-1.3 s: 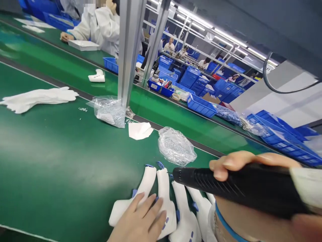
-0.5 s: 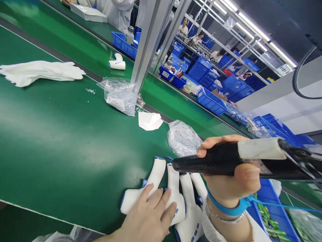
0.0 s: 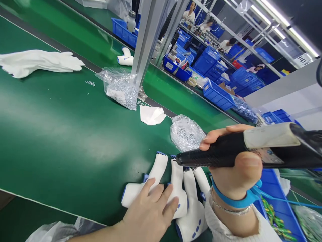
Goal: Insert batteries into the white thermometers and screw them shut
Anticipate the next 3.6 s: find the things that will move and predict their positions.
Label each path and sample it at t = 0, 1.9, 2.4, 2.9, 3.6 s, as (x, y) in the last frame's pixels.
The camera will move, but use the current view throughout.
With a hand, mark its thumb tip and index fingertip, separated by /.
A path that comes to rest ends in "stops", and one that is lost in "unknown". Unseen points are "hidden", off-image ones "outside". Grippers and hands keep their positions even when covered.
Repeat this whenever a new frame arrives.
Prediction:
black electric screwdriver: (241, 150) outside hidden hidden hidden
white thermometer with blue buttons: (146, 186) (168, 190) stops
left hand: (174, 212)/(177, 197) (190, 129)/(188, 133) (215, 139)/(200, 145) (220, 144)/(203, 148) (190, 136)/(188, 146)

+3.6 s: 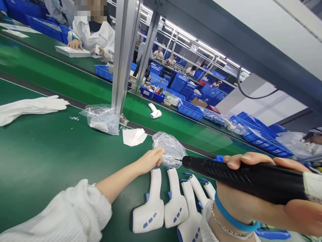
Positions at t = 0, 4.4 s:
left hand: (166, 151)/(168, 159) (164, 144)/(164, 146)

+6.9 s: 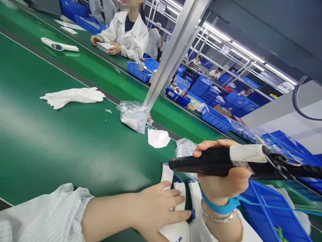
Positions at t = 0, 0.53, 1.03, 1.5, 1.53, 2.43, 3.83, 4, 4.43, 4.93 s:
black electric screwdriver: (226, 161) (212, 154) (202, 141) (214, 149) (225, 151) outside outside stops
white thermometer with blue buttons: (166, 178) (166, 179) (166, 178) (165, 178) (166, 178) (160, 202) (183, 172) stops
white thermometer with blue buttons: (178, 218) (177, 222) (176, 227) (175, 227) (176, 227) (203, 190) stops
pair of white thermometers: (196, 212) (196, 212) (196, 212) (196, 212) (196, 212) (196, 212) hidden hidden hidden (206, 186)
pair of white thermometers: (230, 215) (230, 215) (230, 215) (230, 215) (230, 215) (230, 215) (229, 219) (229, 213) (238, 220) (249, 171)
left hand: (172, 240)/(191, 213) outside/(190, 212) outside/(191, 214) outside/(191, 214) outside/(191, 214) (170, 192)/(179, 179) unknown
right hand: (246, 170)/(220, 145) (218, 159)/(205, 140) (212, 137)/(199, 130) (217, 148)/(207, 130) (235, 153)/(221, 132) outside outside/(214, 226) outside/(213, 222) outside/(219, 205) (242, 183)/(238, 163)

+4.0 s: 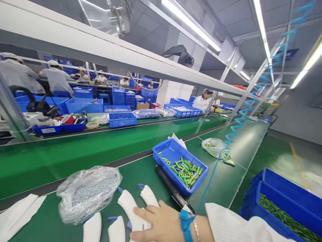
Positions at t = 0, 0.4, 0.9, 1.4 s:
pair of white thermometers: hidden hidden (104, 212) (118, 160)
pair of white thermometers: (139, 206) (144, 204) (141, 152) (137, 136)
right hand: outside/(132, 235) (147, 241)/(131, 209) (140, 165)/(133, 152) (134, 141)/(133, 135)

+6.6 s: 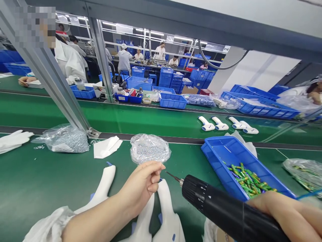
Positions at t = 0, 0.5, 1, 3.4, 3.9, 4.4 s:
left hand: (163, 164)/(161, 168) (165, 168)/(162, 174) (154, 182)/(159, 176) (148, 153)/(146, 148) (142, 149)/(140, 145) (146, 163)/(147, 167)

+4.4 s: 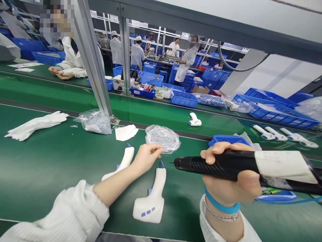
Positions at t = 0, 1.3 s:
black electric screwdriver: (241, 167) (198, 156)
left hand: (162, 147)/(162, 150) (157, 181)/(156, 180)
right hand: (243, 167)/(230, 147) (202, 159)/(193, 144)

